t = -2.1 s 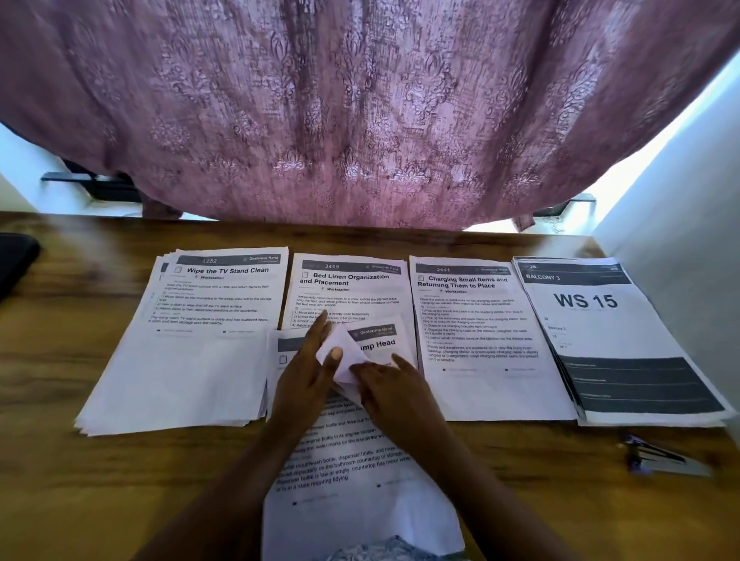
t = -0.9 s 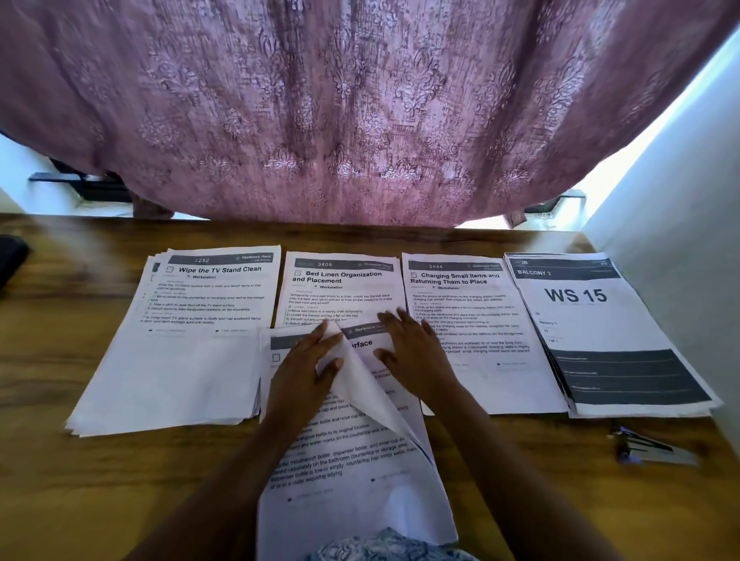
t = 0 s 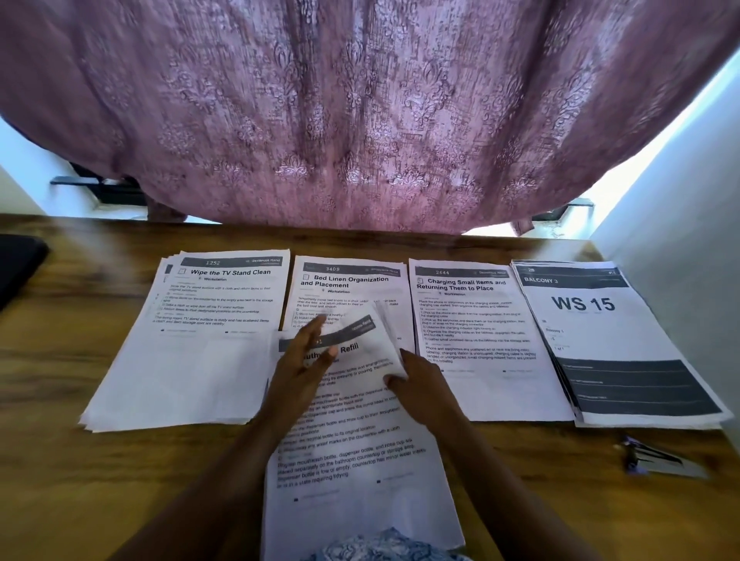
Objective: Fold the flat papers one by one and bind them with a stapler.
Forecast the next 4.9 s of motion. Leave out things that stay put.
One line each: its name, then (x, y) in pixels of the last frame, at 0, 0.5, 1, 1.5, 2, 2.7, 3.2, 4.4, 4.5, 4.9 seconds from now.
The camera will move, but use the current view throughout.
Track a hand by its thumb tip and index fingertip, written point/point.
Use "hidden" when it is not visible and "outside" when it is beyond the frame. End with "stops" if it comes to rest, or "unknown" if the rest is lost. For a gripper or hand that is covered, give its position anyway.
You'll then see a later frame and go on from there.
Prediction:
Mouthwash Refill paper stack: (353, 422) (359, 381) (367, 268) (366, 249) (370, 321) (377, 391) (377, 394) (379, 398) (375, 399) (389, 403)
left hand: (341, 344)/(328, 312) (316, 315)/(317, 296) (295, 260)/(291, 249) (315, 295)/(299, 287) (301, 334)/(300, 316) (281, 452)/(278, 449) (280, 453)/(275, 448) (281, 452)/(279, 448) (284, 462)/(283, 459) (284, 466)/(285, 461)
right hand: (389, 374)/(386, 363) (414, 336)/(402, 327) (445, 268)/(447, 263) (406, 296)/(420, 283) (438, 314)/(440, 296) (450, 387)/(483, 361) (427, 387)/(464, 362) (414, 411)/(449, 377) (438, 418)/(465, 383) (636, 465)/(650, 442)

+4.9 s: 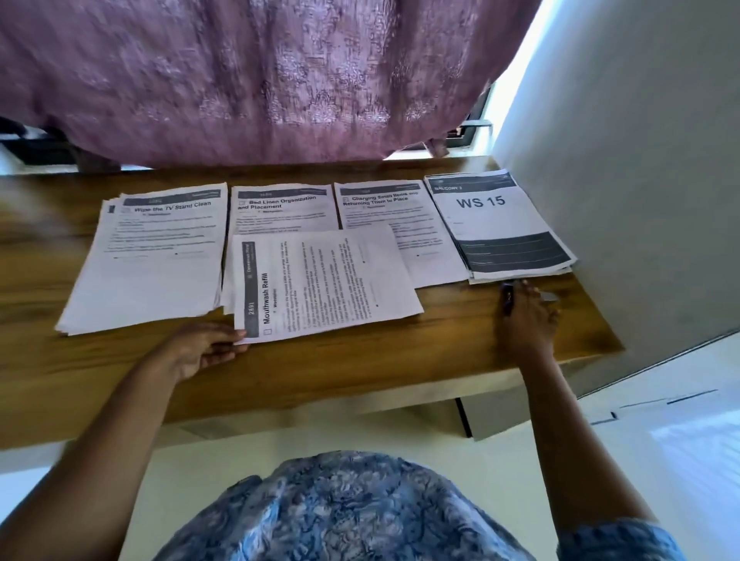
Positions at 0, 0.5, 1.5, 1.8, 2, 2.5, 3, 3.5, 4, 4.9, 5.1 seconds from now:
metal stapler with blue tip: (526, 297) (410, 336) (264, 375) (261, 364) (257, 350) (259, 346) (255, 338) (259, 350) (263, 362) (361, 322) (432, 301)
left hand: (243, 338)/(243, 334) (245, 338)/(243, 333) (245, 335)/(238, 332) (244, 336)/(240, 333) (243, 334)/(241, 333) (246, 333)/(246, 332) (244, 335)/(242, 332) (245, 335)/(242, 335) (242, 335)/(240, 335) (264, 312)/(253, 307) (263, 306)/(250, 303)
right hand: (507, 297)/(519, 284) (405, 341)/(406, 320) (263, 353)/(268, 361) (258, 340)/(268, 350) (256, 336)/(268, 340) (258, 335)/(272, 339) (256, 329)/(270, 323) (234, 289)/(265, 258) (225, 281)/(264, 263) (360, 343)/(368, 312) (419, 322)/(421, 296)

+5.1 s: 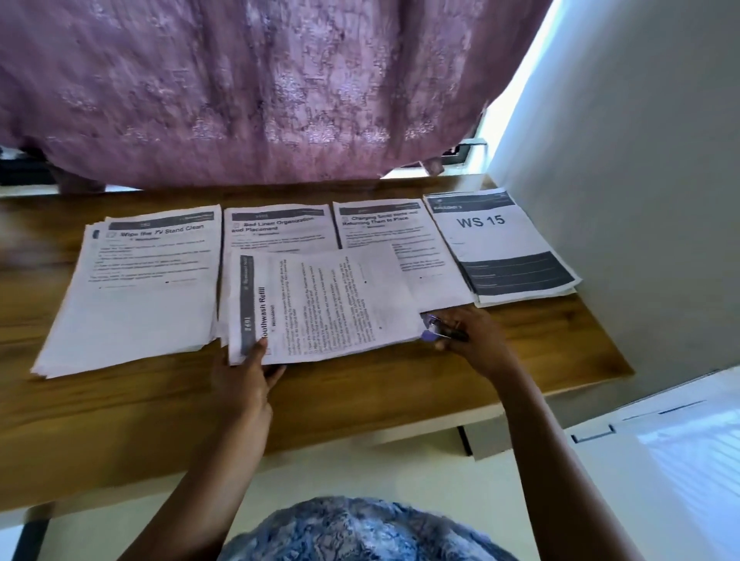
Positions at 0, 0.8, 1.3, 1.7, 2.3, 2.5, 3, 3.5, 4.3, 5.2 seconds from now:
Mouthwash Refill paper stack: (324, 303) (285, 240) (120, 239) (2, 281) outside outside outside stops
Wipe the TV Stand Clean paper stack: (139, 289) (139, 289) (139, 289) (139, 289) (139, 289) (139, 289) (85, 271) (99, 263) (74, 243) (55, 246)
left hand: (265, 338)/(250, 334) (210, 267)/(183, 249) outside outside outside outside (103, 272)/(105, 245) (129, 283)/(130, 255) (87, 245)/(72, 220) (76, 275)/(73, 251)
right hand: (430, 351)/(431, 323) (398, 292)/(402, 255) (182, 232)/(175, 218) (58, 276)/(54, 264) (28, 296)/(48, 270) (2, 299)/(47, 253) (130, 225)/(147, 195) (96, 215)/(148, 212) (176, 249)/(173, 229) (182, 248)/(174, 236)

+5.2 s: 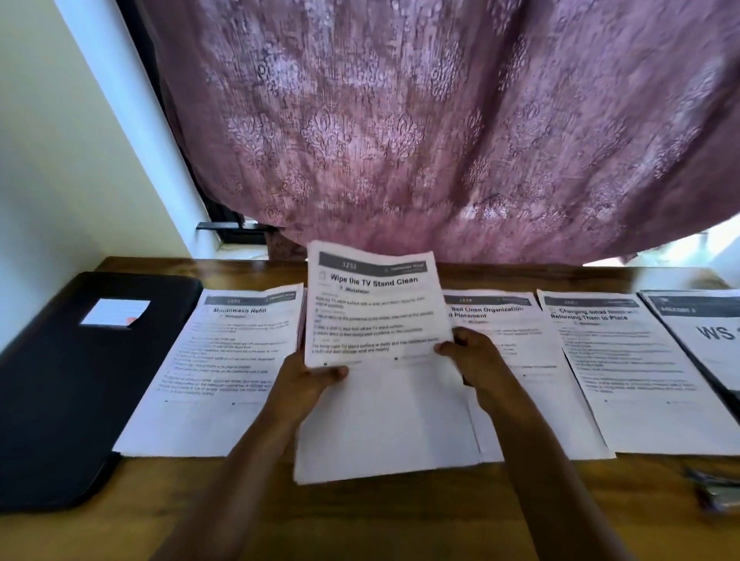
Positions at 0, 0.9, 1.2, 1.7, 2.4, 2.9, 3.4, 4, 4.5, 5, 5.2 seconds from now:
Wipe the TV Stand Clean paper stack: (382, 359) (380, 456) (381, 457) (380, 458) (373, 459) (376, 461) (381, 454) stops
left hand: (346, 367)/(344, 341) (386, 387)/(380, 361) (382, 384)/(376, 357) (371, 386)/(371, 340) (365, 380)/(373, 353) (378, 384)/(382, 364) (370, 368)/(362, 337) (368, 376)/(371, 349) (361, 363)/(357, 330) (361, 372)/(367, 349) (363, 372)/(367, 347)
right hand: (435, 347)/(431, 335) (410, 374)/(413, 338) (401, 377)/(411, 338) (375, 411)/(375, 376) (406, 360)/(425, 323) (408, 368)/(409, 346) (390, 365)/(413, 319) (399, 371)/(406, 337) (396, 397)/(383, 364) (397, 374)/(409, 336) (401, 360)/(428, 327)

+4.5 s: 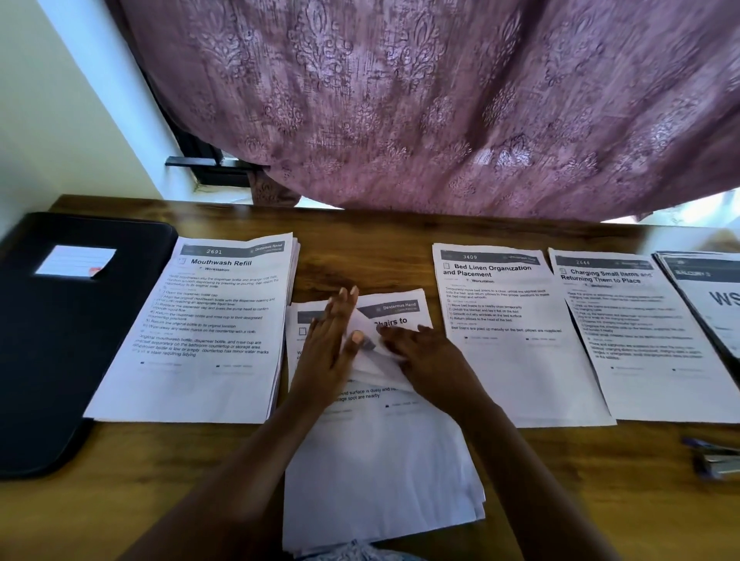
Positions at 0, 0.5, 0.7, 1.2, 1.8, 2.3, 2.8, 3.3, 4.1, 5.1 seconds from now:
Wipe the TV Stand Clean paper stack: (376, 416) (376, 416) (376, 415) (376, 416) (377, 417) (377, 417) (376, 416) (376, 416) (370, 424) (395, 337)
left hand: (360, 326)/(355, 289) (359, 335)/(365, 309) (362, 335)/(365, 306) (369, 338)/(371, 317) (368, 331)/(357, 294) (369, 341)/(365, 314) (368, 341)/(366, 311) (368, 340)/(368, 317) (356, 327)/(346, 295) (334, 286)/(334, 273)
right hand: (395, 361)/(382, 326) (397, 337)/(411, 296) (402, 322)/(433, 287) (395, 333)/(394, 318) (396, 337)/(387, 310) (394, 335)/(400, 297) (402, 315)/(421, 289) (398, 315)/(403, 310) (359, 371)/(363, 335) (522, 353)/(486, 330)

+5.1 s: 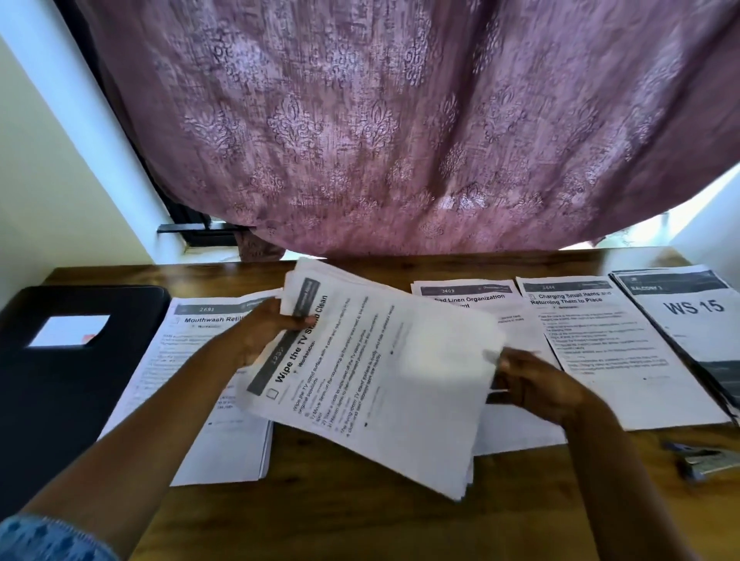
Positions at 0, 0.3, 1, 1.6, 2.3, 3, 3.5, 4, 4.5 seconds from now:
Wipe the TV Stand Clean paper stack: (382, 370) (403, 296) (378, 295) (363, 358) (360, 269) (362, 293) (336, 311) (427, 347) (456, 392)
left hand: (322, 328)/(321, 316) (321, 300)/(323, 289) (333, 349)/(317, 339) (293, 336)/(300, 309) (335, 299)/(316, 286) (332, 325)/(315, 322) (330, 346)/(318, 332) (315, 374)/(317, 377) (374, 457)/(368, 455)
right hand: (495, 372)/(465, 355) (458, 317)/(466, 313) (421, 339)/(442, 321) (413, 325)/(401, 286) (400, 291)/(403, 292) (381, 333)/(390, 324) (395, 349)/(395, 334) (502, 345)/(497, 330) (512, 362)/(509, 351)

